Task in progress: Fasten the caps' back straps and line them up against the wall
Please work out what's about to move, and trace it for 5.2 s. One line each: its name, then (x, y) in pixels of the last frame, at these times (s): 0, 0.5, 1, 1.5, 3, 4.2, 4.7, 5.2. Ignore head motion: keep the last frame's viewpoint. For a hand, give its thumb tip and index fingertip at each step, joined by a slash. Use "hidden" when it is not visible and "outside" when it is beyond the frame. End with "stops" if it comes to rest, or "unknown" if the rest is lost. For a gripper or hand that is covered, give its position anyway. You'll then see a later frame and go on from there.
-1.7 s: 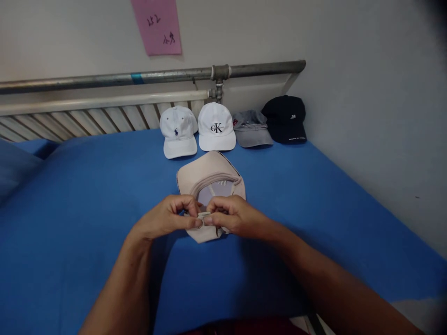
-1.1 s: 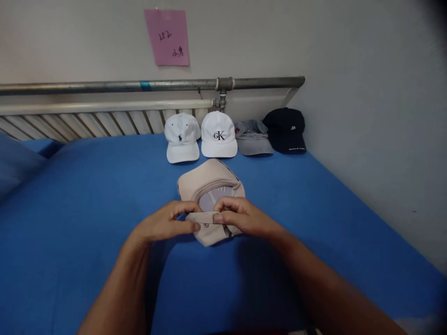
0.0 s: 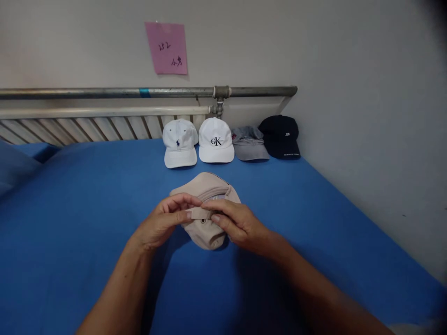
left hand: (196, 215)/(199, 203) (202, 224)/(201, 211) (203, 223)/(202, 210) (206, 226)/(202, 214) (207, 215)/(202, 208) (214, 217)/(206, 215) (213, 217)/(205, 217) (204, 228)/(204, 222)
right hand: (214, 217)/(199, 209) (209, 223)/(213, 226) (207, 226)/(209, 226) (216, 220)/(219, 226) (214, 220)/(213, 222) (216, 221)/(221, 225) (216, 222)/(217, 225) (214, 231)/(214, 230)

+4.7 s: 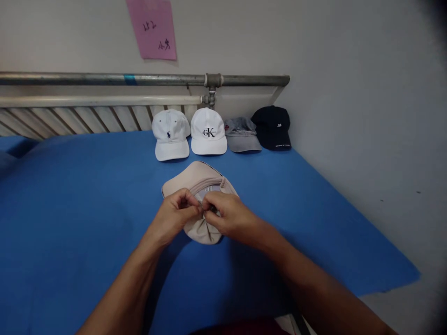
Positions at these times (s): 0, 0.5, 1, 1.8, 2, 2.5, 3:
left hand: (204, 208)/(196, 208) (195, 219)/(195, 213) (199, 216)/(200, 218) (199, 207)/(205, 210) (196, 212)/(204, 211) (192, 213)/(190, 212) (199, 217)/(203, 211)
right hand: (208, 212)/(208, 215) (206, 221)/(206, 220) (204, 218)/(207, 217) (225, 209)/(215, 209) (227, 210)/(217, 213) (224, 211)/(214, 216) (232, 204)/(220, 208)

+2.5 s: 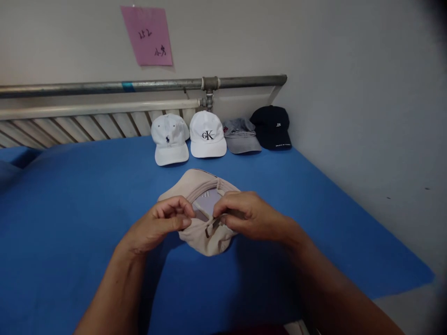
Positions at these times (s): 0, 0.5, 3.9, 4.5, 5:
beige baseball cap: (203, 210) (205, 209) (161, 258) (173, 233) (190, 214)
left hand: (192, 219)/(190, 218) (199, 224)/(203, 217) unknown
right hand: (225, 216)/(214, 221) (232, 209)/(220, 214) (205, 224)/(201, 223) (211, 206)/(214, 205) (218, 191)/(216, 195)

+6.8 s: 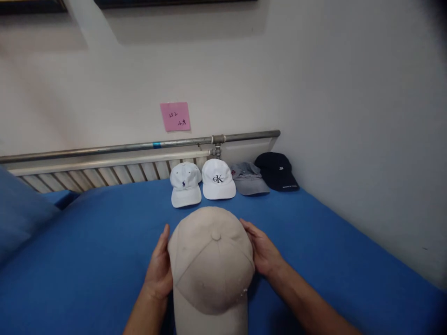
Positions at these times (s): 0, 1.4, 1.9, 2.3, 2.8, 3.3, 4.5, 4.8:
beige baseball cap: (212, 270) (208, 253) (209, 254) (208, 245) (226, 212) (214, 202) (153, 187) (152, 188)
left hand: (174, 228)/(192, 228) (179, 244)/(178, 233) (181, 245)/(178, 228) (178, 236)/(175, 223) (198, 246)/(196, 238) (189, 236)/(187, 227) (144, 207)/(144, 203) (144, 209)/(144, 205)
right hand: (235, 220)/(229, 223) (239, 241)/(237, 234) (237, 248)/(235, 243) (236, 237)/(241, 233) (250, 218)/(253, 213) (243, 218)/(242, 212) (226, 228)/(226, 229) (225, 230)/(225, 230)

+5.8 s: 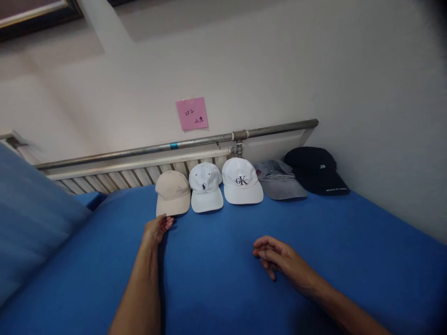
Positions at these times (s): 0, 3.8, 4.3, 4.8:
right hand: (258, 249)/(255, 249) (268, 254)/(265, 249) (268, 255)/(266, 249) (272, 254)/(268, 246)

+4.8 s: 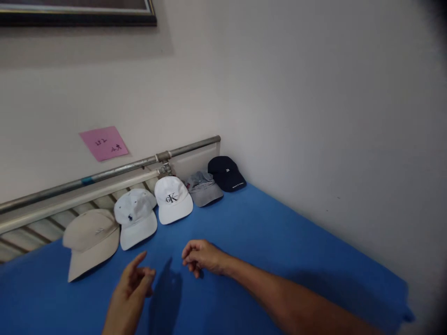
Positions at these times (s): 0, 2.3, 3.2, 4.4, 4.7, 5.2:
black baseball cap: (227, 174) (233, 169) (160, 283) (148, 288) (149, 286) (144, 290)
right hand: (187, 262)/(184, 257) (246, 182)/(242, 182) (198, 237)/(196, 232) (172, 286)/(164, 284) (185, 279)/(172, 284) (166, 300)/(160, 302)

